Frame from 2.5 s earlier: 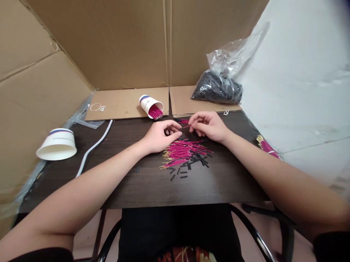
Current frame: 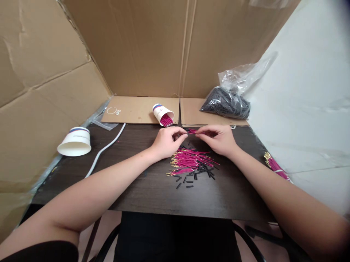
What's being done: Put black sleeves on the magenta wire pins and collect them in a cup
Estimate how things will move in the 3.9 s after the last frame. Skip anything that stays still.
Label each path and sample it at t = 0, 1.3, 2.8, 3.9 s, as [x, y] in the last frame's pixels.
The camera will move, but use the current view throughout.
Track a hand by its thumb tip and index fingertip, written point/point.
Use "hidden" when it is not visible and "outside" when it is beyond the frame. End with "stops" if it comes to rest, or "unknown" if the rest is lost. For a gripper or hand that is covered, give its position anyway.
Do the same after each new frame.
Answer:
magenta wire pin: hidden [191, 150] [191, 142] [195, 134]
left hand: [186, 135]/[187, 136] [188, 145]/[188, 144] [189, 139]/[189, 139] [187, 137]/[189, 137]
right hand: [196, 134]/[196, 135] [198, 152]/[197, 153] [199, 138]/[200, 141] [202, 133]/[206, 135]

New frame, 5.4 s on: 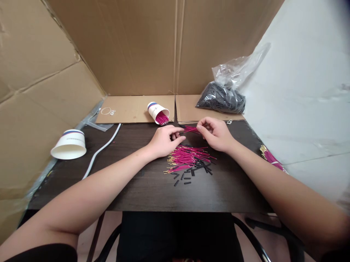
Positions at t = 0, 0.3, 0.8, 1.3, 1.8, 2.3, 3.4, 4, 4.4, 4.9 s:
magenta wire pin: hidden hidden hidden hidden hidden hidden hidden [189, 138] [191, 138] [198, 142]
left hand: [184, 137]/[185, 132] [181, 139]/[179, 127] [181, 139]/[180, 133] [179, 138]/[180, 127] [180, 139]/[181, 125] [180, 139]/[181, 126] [186, 144]/[184, 147] [178, 140]/[182, 138] [186, 142]/[188, 139] [187, 144]/[190, 143]
right hand: [195, 127]/[198, 130] [198, 130]/[200, 132] [196, 136]/[197, 137] [196, 134]/[195, 132] [196, 134]/[193, 132] [196, 133]/[193, 132] [194, 149]/[195, 152] [195, 141]/[195, 142] [197, 139]/[198, 140] [204, 142]/[205, 144]

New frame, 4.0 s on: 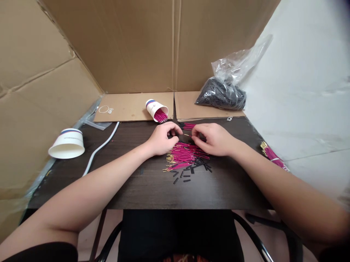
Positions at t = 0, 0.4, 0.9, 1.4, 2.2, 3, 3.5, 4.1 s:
magenta wire pin: [188, 135] [190, 135] [198, 140] [197, 137] [196, 137] [191, 140] [189, 138] [188, 136]
left hand: [177, 138]/[181, 136] [185, 140]/[187, 137] [186, 142]/[190, 141] [186, 142]/[189, 141] [187, 144]/[189, 143] [187, 142]/[188, 142] [187, 139]/[185, 139] [187, 139]/[185, 139]
right hand: [194, 139]/[194, 140] [196, 136]/[197, 137] [204, 140]/[204, 141] [203, 138]/[204, 140] [202, 138]/[204, 139] [193, 140]/[196, 142] [189, 137]/[192, 140] [189, 137]/[191, 140]

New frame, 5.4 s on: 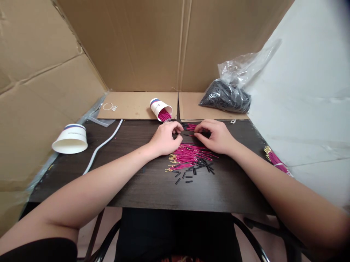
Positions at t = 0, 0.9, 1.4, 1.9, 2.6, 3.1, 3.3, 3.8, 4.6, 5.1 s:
magenta wire pin: hidden hidden hidden [189, 143] [196, 136] [196, 136] [196, 135] [196, 134] [195, 132] hidden
black sleeve: hidden hidden hidden hidden [185, 140] [186, 139] [187, 138] [187, 137] [184, 132] hidden
left hand: [177, 137]/[182, 134] [175, 136]/[181, 139] [179, 139]/[181, 141] [180, 139]/[180, 140] [182, 139]/[182, 141] [182, 139]/[181, 140] [183, 138]/[181, 140] [183, 138]/[182, 139] [183, 140]/[180, 132] [184, 142]/[181, 136]
right hand: [197, 134]/[196, 135] [199, 131]/[202, 132] [189, 145]/[187, 147] [197, 143]/[198, 145] [206, 131]/[208, 134] [206, 130]/[206, 134] [206, 130]/[206, 133] [203, 132]/[202, 134] [204, 131]/[204, 132] [196, 137]/[194, 138]

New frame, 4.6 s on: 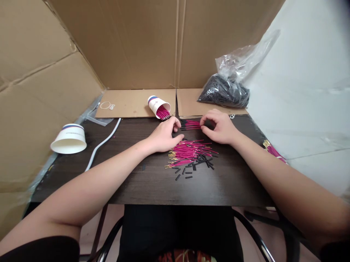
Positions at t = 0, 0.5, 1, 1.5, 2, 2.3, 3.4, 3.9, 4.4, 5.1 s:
left hand: [182, 137]/[179, 129] [183, 139]/[180, 133] [183, 138]/[182, 139] [183, 136]/[181, 138] [181, 133]/[179, 136] [181, 133]/[179, 136] [181, 132]/[180, 136] [183, 132]/[180, 136] [180, 124]/[180, 129] [181, 127]/[180, 133]
right hand: [203, 128]/[203, 128] [195, 134]/[193, 134] [194, 143]/[194, 142] [194, 142]/[194, 144] [206, 137]/[208, 138] [208, 135]/[210, 136] [207, 133]/[208, 134] [204, 135]/[205, 136] stops

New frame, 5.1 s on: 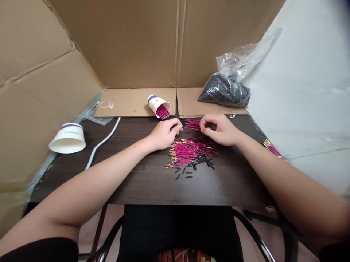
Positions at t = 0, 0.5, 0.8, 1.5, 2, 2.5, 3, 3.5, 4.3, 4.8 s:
left hand: [181, 126]/[180, 132] [180, 125]/[181, 127] [179, 129]/[180, 126] [177, 135]/[179, 133] [181, 134]/[179, 136] [172, 133]/[177, 134] [177, 135]/[178, 137] [177, 136]/[178, 137] [180, 134]/[179, 135] [180, 134]/[180, 135]
right hand: [202, 132]/[204, 133] [203, 131]/[205, 132] [204, 129]/[206, 128] [197, 139]/[199, 138] [196, 137]/[198, 140] [196, 127]/[193, 129] [195, 133]/[195, 135] [195, 133]/[195, 135] [192, 133]/[192, 134] [192, 132]/[191, 135]

